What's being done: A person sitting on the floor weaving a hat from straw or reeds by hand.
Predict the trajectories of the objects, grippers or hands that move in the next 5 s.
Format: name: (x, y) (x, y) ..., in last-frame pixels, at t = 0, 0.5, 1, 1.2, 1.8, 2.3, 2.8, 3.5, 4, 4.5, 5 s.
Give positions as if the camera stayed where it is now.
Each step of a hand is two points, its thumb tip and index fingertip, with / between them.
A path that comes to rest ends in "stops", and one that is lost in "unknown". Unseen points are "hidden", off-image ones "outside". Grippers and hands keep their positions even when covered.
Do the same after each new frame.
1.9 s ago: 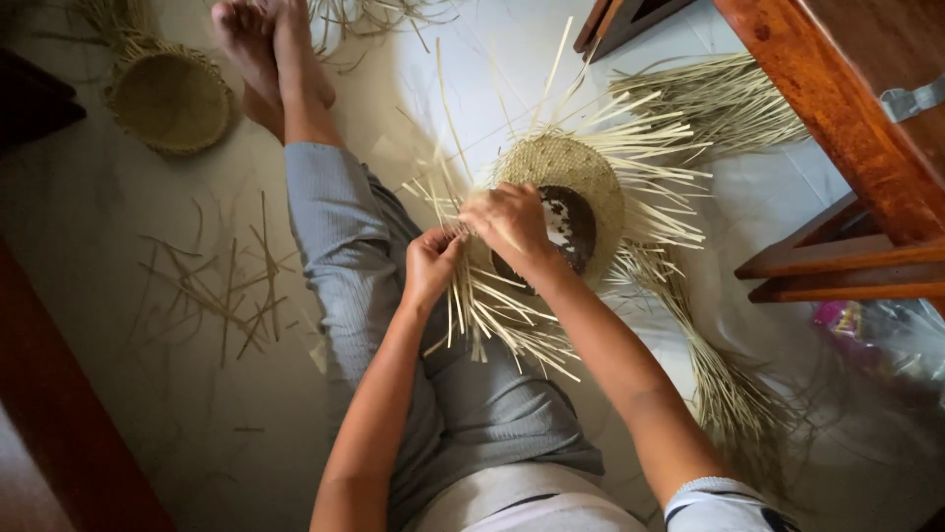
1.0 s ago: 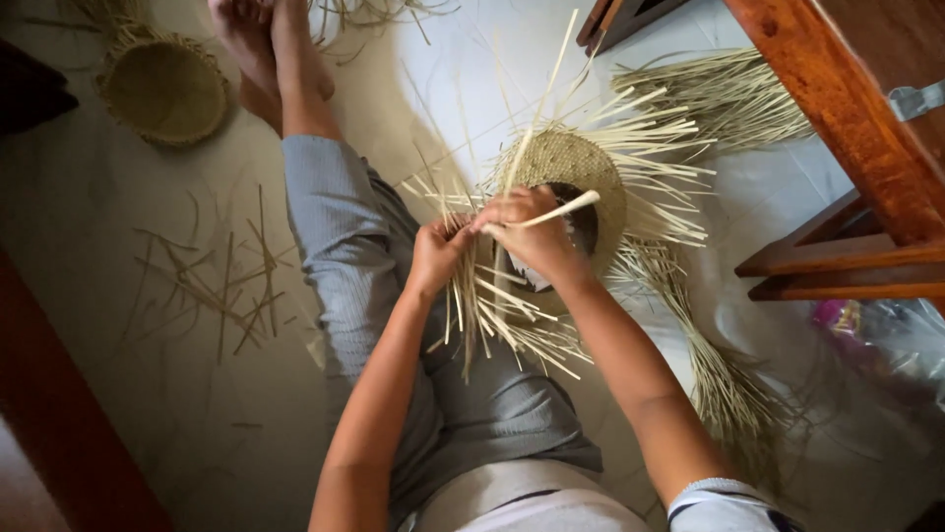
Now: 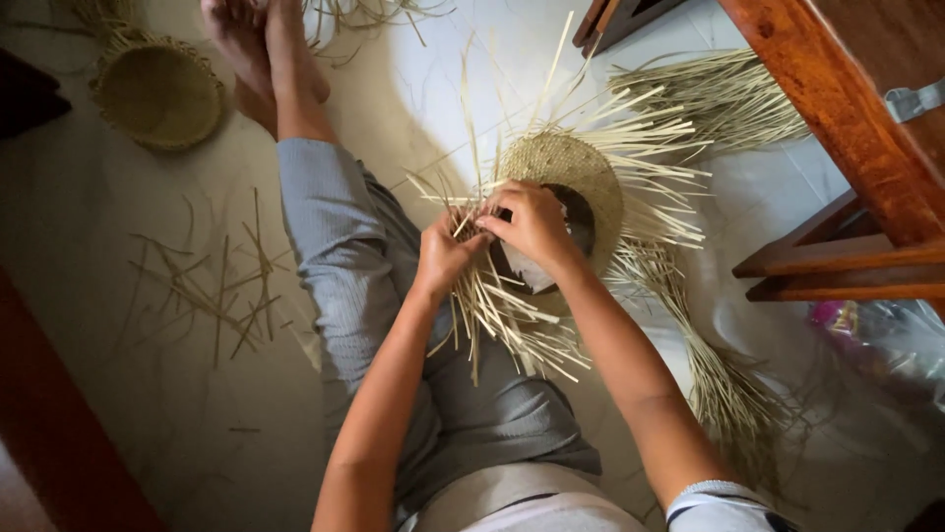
slim folded bundle of straw: (694, 341) (694, 341) (694, 341) (694, 341) (694, 341) (694, 341) (709, 331) (687, 268) (612, 284) (609, 291) (607, 294)
single long straw strand: hidden hidden hidden hidden hidden hidden hidden hidden hidden (501, 283) (494, 304)
left hand: (488, 235)/(476, 223) (481, 235)/(480, 233) (487, 230)/(483, 231) (487, 229)/(482, 229) (488, 228)/(484, 231) (424, 192)/(425, 202) (267, 213)/(282, 215) (282, 272)/(279, 262) (448, 281)/(441, 258) (490, 303)/(486, 292) (486, 307)/(484, 296)
right hand: (483, 221)/(490, 213) (484, 190)/(495, 183) (490, 208)/(497, 214) (490, 215)/(498, 205) (497, 194)/(502, 189) (550, 277)/(555, 273) (675, 313)/(701, 298) (665, 278)/(658, 275) (606, 303)/(620, 290) (598, 306)/(612, 283) (609, 305)/(616, 277)

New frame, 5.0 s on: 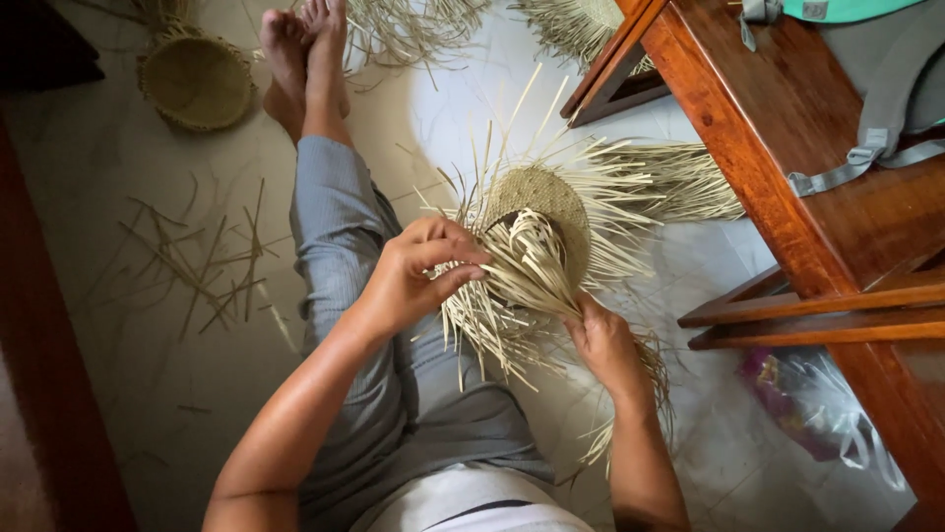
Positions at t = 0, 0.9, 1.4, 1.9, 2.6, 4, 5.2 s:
slim folded bundle of straw: (569, 304) (690, 352) (644, 364) stops
single long straw strand: (495, 269) (209, 280) (544, 327) (574, 297) (635, 293) hidden (425, 255)
left hand: (487, 272)/(487, 261) (58, 339)/(58, 319) (484, 336)/(487, 324) (318, 234)/(319, 230) (435, 285)/(436, 278) unknown
right hand: (565, 321)/(573, 298) (682, 356)/(698, 348) (518, 339)/(505, 335) (788, 365)/(785, 358) (519, 272)/(517, 247) (700, 295)/(702, 299) (462, 271)/(462, 267)

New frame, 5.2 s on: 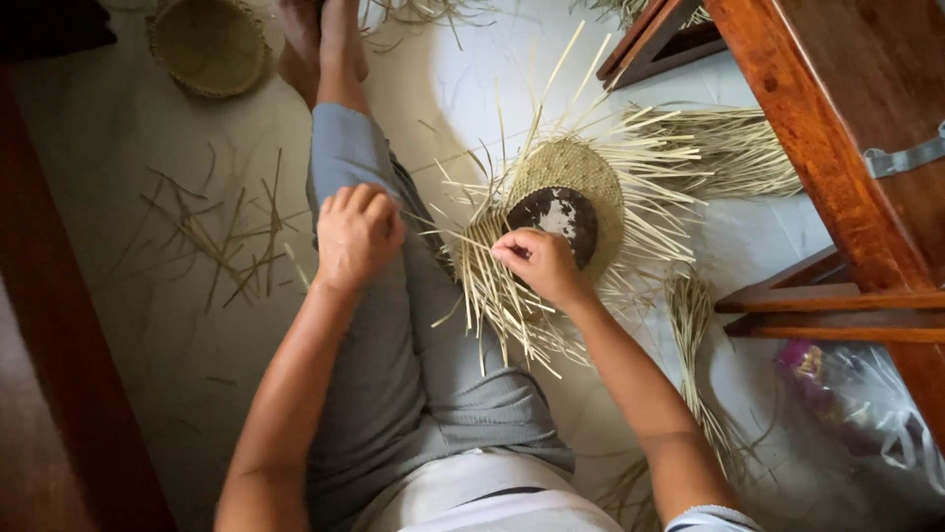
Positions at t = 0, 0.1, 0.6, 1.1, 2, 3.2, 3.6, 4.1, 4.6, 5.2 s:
partly woven straw hat: (554, 217) (554, 217) (553, 222) (551, 227) (557, 240) (554, 218) stops
single long straw strand: (458, 236) (460, 228) (476, 247) (475, 237) (483, 282) (470, 236) (457, 239) (464, 238) (472, 229) (483, 221)
left hand: (389, 213)/(383, 214) (363, 204)/(358, 206) (448, 244)/(457, 231) (468, 255)/(471, 254) (475, 298)/(473, 296) (444, 245)/(438, 243) (434, 269)/(430, 270) (450, 253)/(456, 241) (463, 232)/(462, 228) (456, 230)/(457, 227)
right hand: (498, 253)/(498, 248) (504, 245)/(504, 247) (498, 243)/(499, 250) (487, 250)/(483, 244) (496, 292)/(492, 280) (495, 243)/(491, 237) (474, 243)/(472, 237) (473, 240)/(473, 236) (475, 235)/(479, 231) (500, 216)/(506, 213)

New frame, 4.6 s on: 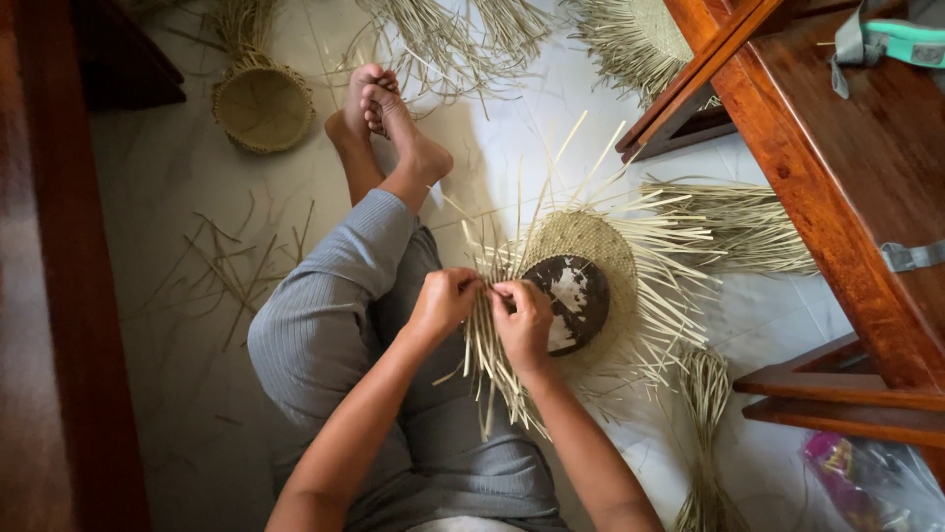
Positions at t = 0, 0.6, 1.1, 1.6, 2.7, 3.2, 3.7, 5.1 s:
right hand: (491, 293)/(496, 290) (518, 276)/(525, 274) (526, 287)/(535, 270) (485, 285)/(487, 282) (485, 285)/(482, 281) (493, 278)/(489, 280) (492, 277)/(487, 279) (487, 279)/(504, 271)

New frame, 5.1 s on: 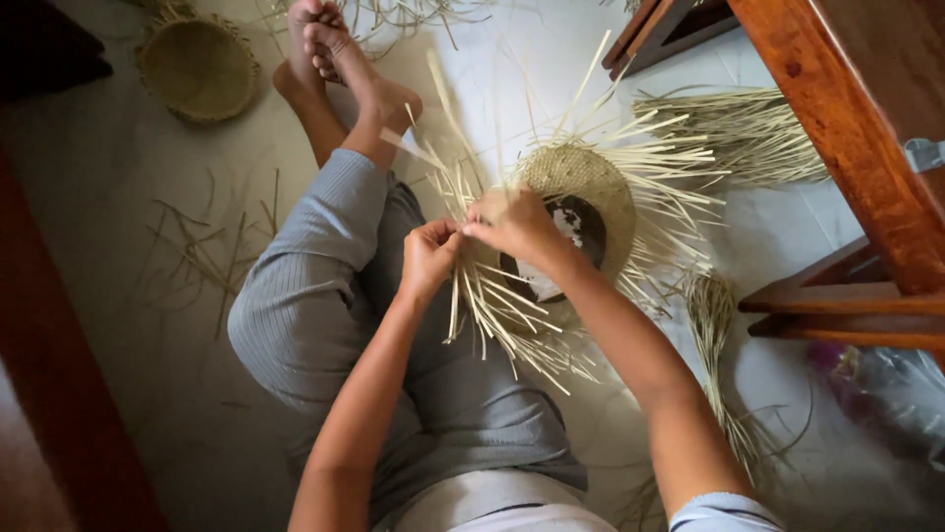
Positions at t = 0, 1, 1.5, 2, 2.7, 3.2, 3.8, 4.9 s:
left hand: (460, 238)/(463, 239) (472, 238)/(474, 242) (470, 237)/(472, 243) (476, 236)/(471, 248) (474, 241)/(473, 241) (473, 236)/(474, 240) (476, 236)/(478, 237) (486, 234)/(479, 239)
right hand: (465, 233)/(482, 222) (482, 248)/(482, 245) (531, 226)/(531, 201) (537, 216)/(546, 212) (480, 221)/(479, 219) (486, 231)/(484, 229) (486, 231)/(488, 226) (493, 228)/(497, 224)

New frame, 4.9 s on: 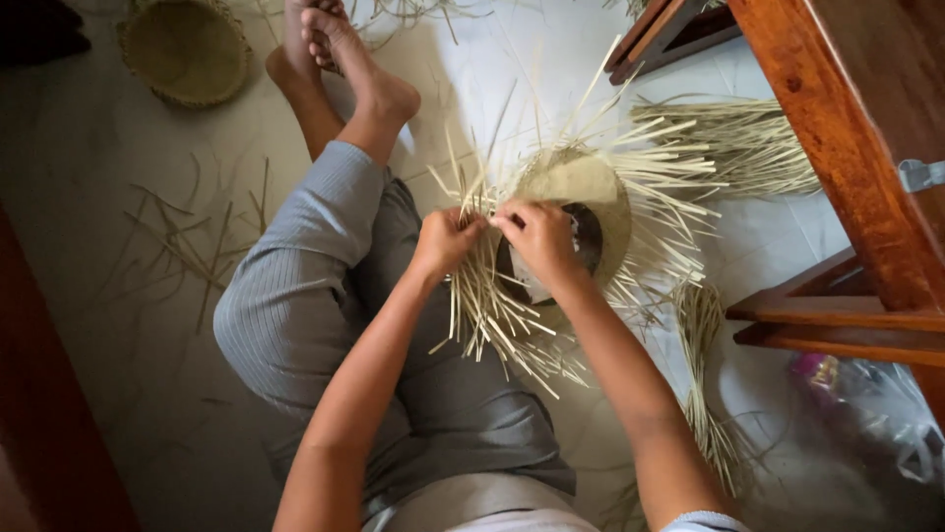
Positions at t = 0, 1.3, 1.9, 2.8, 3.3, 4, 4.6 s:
left hand: (485, 229)/(478, 233) (498, 231)/(484, 233) (496, 229)/(483, 239) (493, 234)/(492, 233) (505, 228)/(497, 223) (480, 224)/(468, 220) (460, 235)/(456, 227)
right hand: (493, 223)/(497, 219) (514, 269)/(518, 258) (578, 353)/(573, 358) (569, 218)/(572, 201) (507, 220)/(506, 216) (442, 273)/(441, 276) (505, 243)/(505, 213)

